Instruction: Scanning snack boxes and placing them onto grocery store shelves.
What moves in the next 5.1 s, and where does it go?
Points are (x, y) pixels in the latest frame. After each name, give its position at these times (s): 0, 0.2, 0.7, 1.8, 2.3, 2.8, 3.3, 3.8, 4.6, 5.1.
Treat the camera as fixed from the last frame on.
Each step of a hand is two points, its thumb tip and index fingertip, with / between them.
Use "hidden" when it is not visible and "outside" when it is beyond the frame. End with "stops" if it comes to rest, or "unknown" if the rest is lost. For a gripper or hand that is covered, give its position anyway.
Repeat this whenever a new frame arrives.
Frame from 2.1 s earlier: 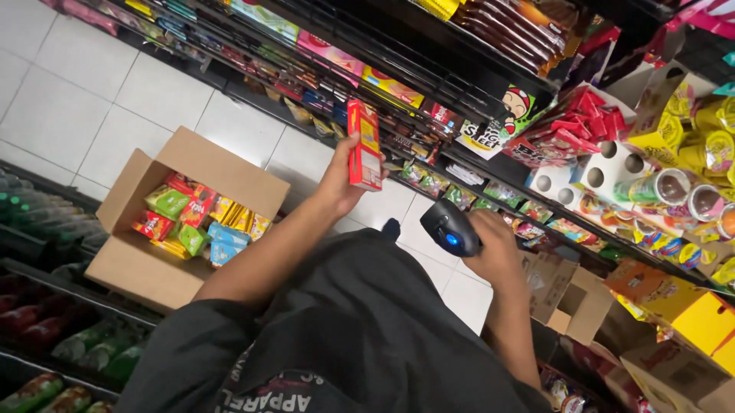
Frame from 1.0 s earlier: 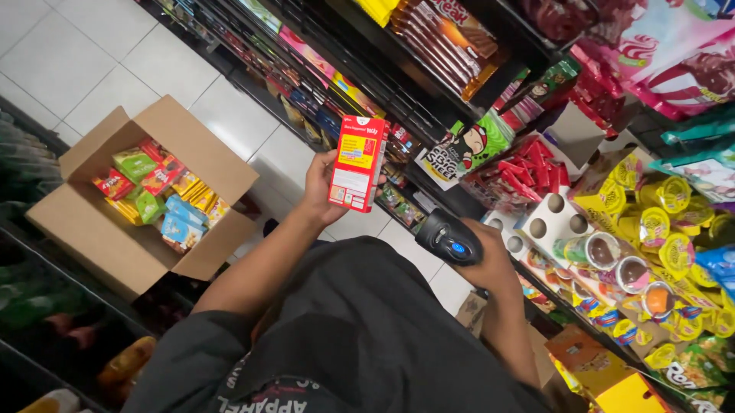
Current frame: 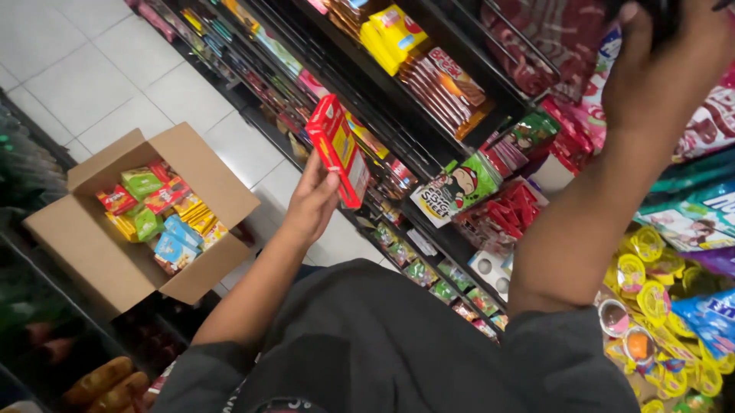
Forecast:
red Pocky box: (338, 151) (308, 109) outside outside outside outside outside outside outside hidden
black handheld barcode scanner: (657, 16) outside outside outside outside outside outside outside outside hidden
left hand: (333, 173)/(334, 135) (323, 147)/(293, 86) outside outside outside outside outside outside (312, 89)/(311, 77) (235, 246)/(232, 246)
right hand: (631, 25)/outside outside outside outside outside outside outside outside (349, 145)/(357, 146) (268, 214)/(269, 215)

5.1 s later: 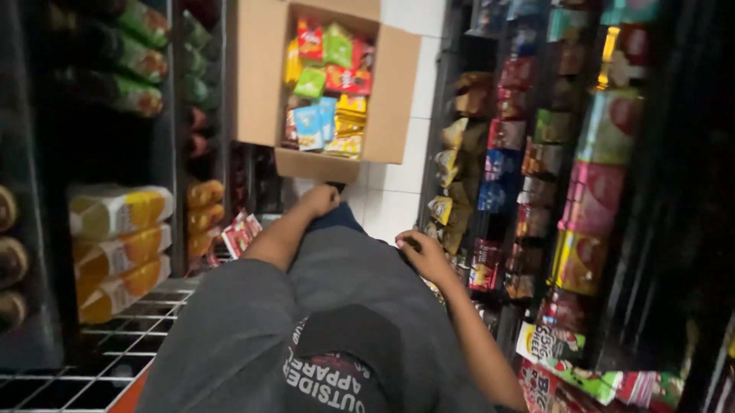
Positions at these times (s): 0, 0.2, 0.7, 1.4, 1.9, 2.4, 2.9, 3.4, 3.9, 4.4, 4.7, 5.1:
red Pocky box: (348, 80) (348, 80) (348, 80) (327, 77) (487, 248) outside outside outside outside outside outside outside
maroon checked cloth: outside outside outside outside outside outside outside outside outside (470, 401) outside outside
left hand: (338, 202)/(336, 198) (330, 179)/(328, 174) (360, 96)/(358, 91) (336, 103)/(324, 89) (449, 224)/(458, 197) (541, 356)/(547, 345) (544, 391)/(546, 382) (499, 346)/(498, 339) (550, 396)/(556, 387) (556, 344)/(548, 362) (514, 328)/(513, 346) outside
right hand: (400, 243)/(399, 239) (384, 229)/(383, 225) (374, 224)/(376, 220) (374, 237)/(377, 231) (464, 271)/(487, 264) outside outside outside outside outside outside outside

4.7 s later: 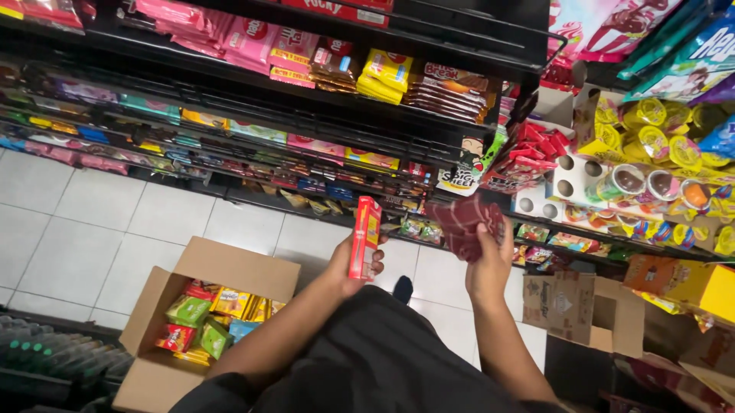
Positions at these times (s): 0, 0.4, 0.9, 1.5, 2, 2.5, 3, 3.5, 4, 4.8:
red Pocky box: (365, 237) (406, 225) (432, 219) (398, 246) (359, 236) (342, 219) (334, 225) (340, 208) (367, 192) (269, 173)
black handheld barcode scanner: hidden hidden hidden outside (674, 116) (569, 271) (427, 296) (469, 254) (685, 23) outside
maroon checked cloth: (466, 226) (417, 225) outside outside stops
left hand: (362, 225)/(380, 227) (410, 213)/(437, 209) (416, 208)/(437, 210) (383, 252)/(390, 226) (349, 235)/(357, 226) (345, 215)/(334, 205) (342, 222)/(328, 211) (340, 203)/(332, 196) (337, 193)/(363, 182) (280, 189)/(258, 152)
right hand: (479, 230)/(484, 212) (434, 256)/(430, 233) (692, 45)/outside outside (705, 102)/(691, 100) (528, 258)/(551, 234) (439, 298)/(427, 280) (483, 269)/(468, 242) (633, 96)/(690, 48) outside

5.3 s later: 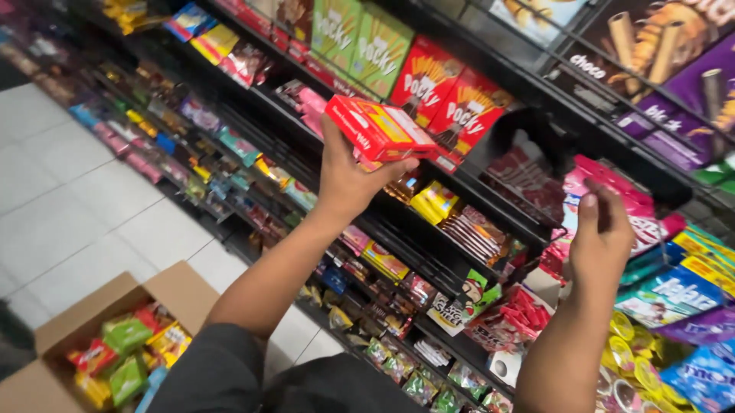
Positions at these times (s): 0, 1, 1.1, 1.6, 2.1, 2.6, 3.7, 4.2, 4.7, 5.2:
red Pocky box: (381, 130) (465, 108) (467, 109) (484, 120) (493, 121) stops
red Pocky box: (91, 357) (91, 357) (91, 357) (91, 357) (91, 357) (91, 357) (91, 357) (91, 357) (126, 299) (133, 388)
left hand: (411, 163)/(353, 108) (477, 142)/(433, 84) (478, 144)/(433, 86) (489, 157)/(449, 95) (493, 159)/(442, 108) (487, 169)/(443, 118) outside (170, 327)/(169, 328) (141, 311)/(137, 313) (143, 390)/(138, 401)
right hand: (586, 197)/(590, 185) (539, 228)/(553, 207) (539, 228)/(555, 207) (559, 231)/(567, 210) (577, 233)/(580, 212) (590, 246)/(598, 226) (350, 406)/(354, 395) (325, 408)/(324, 397) outside outside

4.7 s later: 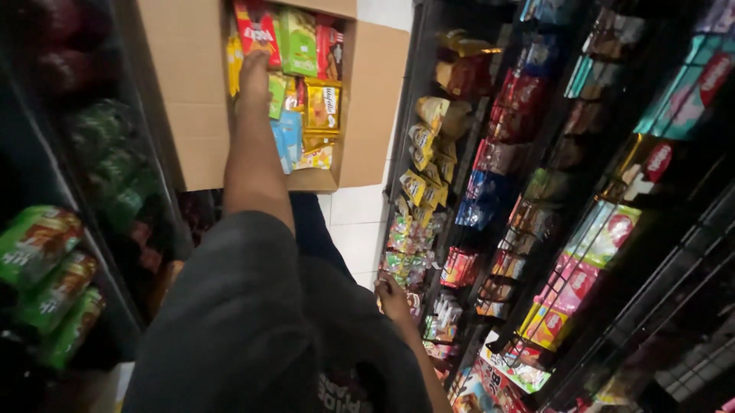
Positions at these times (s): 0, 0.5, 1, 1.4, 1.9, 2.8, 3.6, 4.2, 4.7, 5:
red Pocky box: (257, 34) (237, 129) (369, 220) outside outside outside outside outside outside outside
maroon checked cloth: outside outside outside outside outside outside (507, 354) (605, 408) outside outside
left hand: (267, 57)/(263, 54) (245, 134)/(238, 139) (343, 209)/(349, 179) (537, 327)/(554, 302) outside (542, 340)/(572, 353) (566, 301)/(581, 351) (541, 325)/(546, 348) (576, 317)/(577, 327) (603, 352)/(598, 366)
right hand: (377, 285)/(380, 276) (381, 296)/(383, 287) (404, 295)/(410, 280) (499, 330)/(492, 316) outside outside (502, 393)/(527, 399) outside outside outside

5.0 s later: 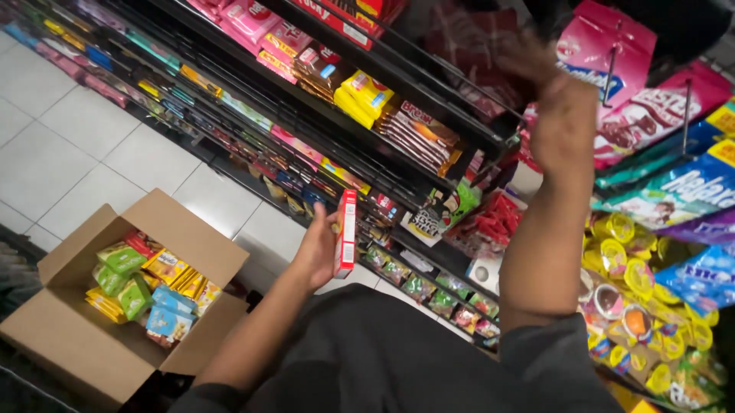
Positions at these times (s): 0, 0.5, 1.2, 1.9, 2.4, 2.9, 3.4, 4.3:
red Pocky box: (346, 234) (317, 240) (249, 215) (245, 221) (268, 219) (314, 219) (311, 193) outside
black handheld barcode scanner: hidden (551, 9) (501, 280) (298, 280) (336, 279) (397, 280) (611, 102) outside
left hand: (323, 204)/(349, 215) (298, 218)/(329, 217) (239, 195)/(252, 194) (246, 209)/(244, 197) (270, 208)/(262, 196) (315, 207)/(305, 195) (283, 188)/(305, 178) outside
right hand: (557, 65)/(577, 44) (531, 21)/outside (511, 269)/(529, 257) (317, 292)/(299, 264) (359, 284)/(335, 260) (418, 285)/(403, 262) (574, 171)/(632, 142) outside

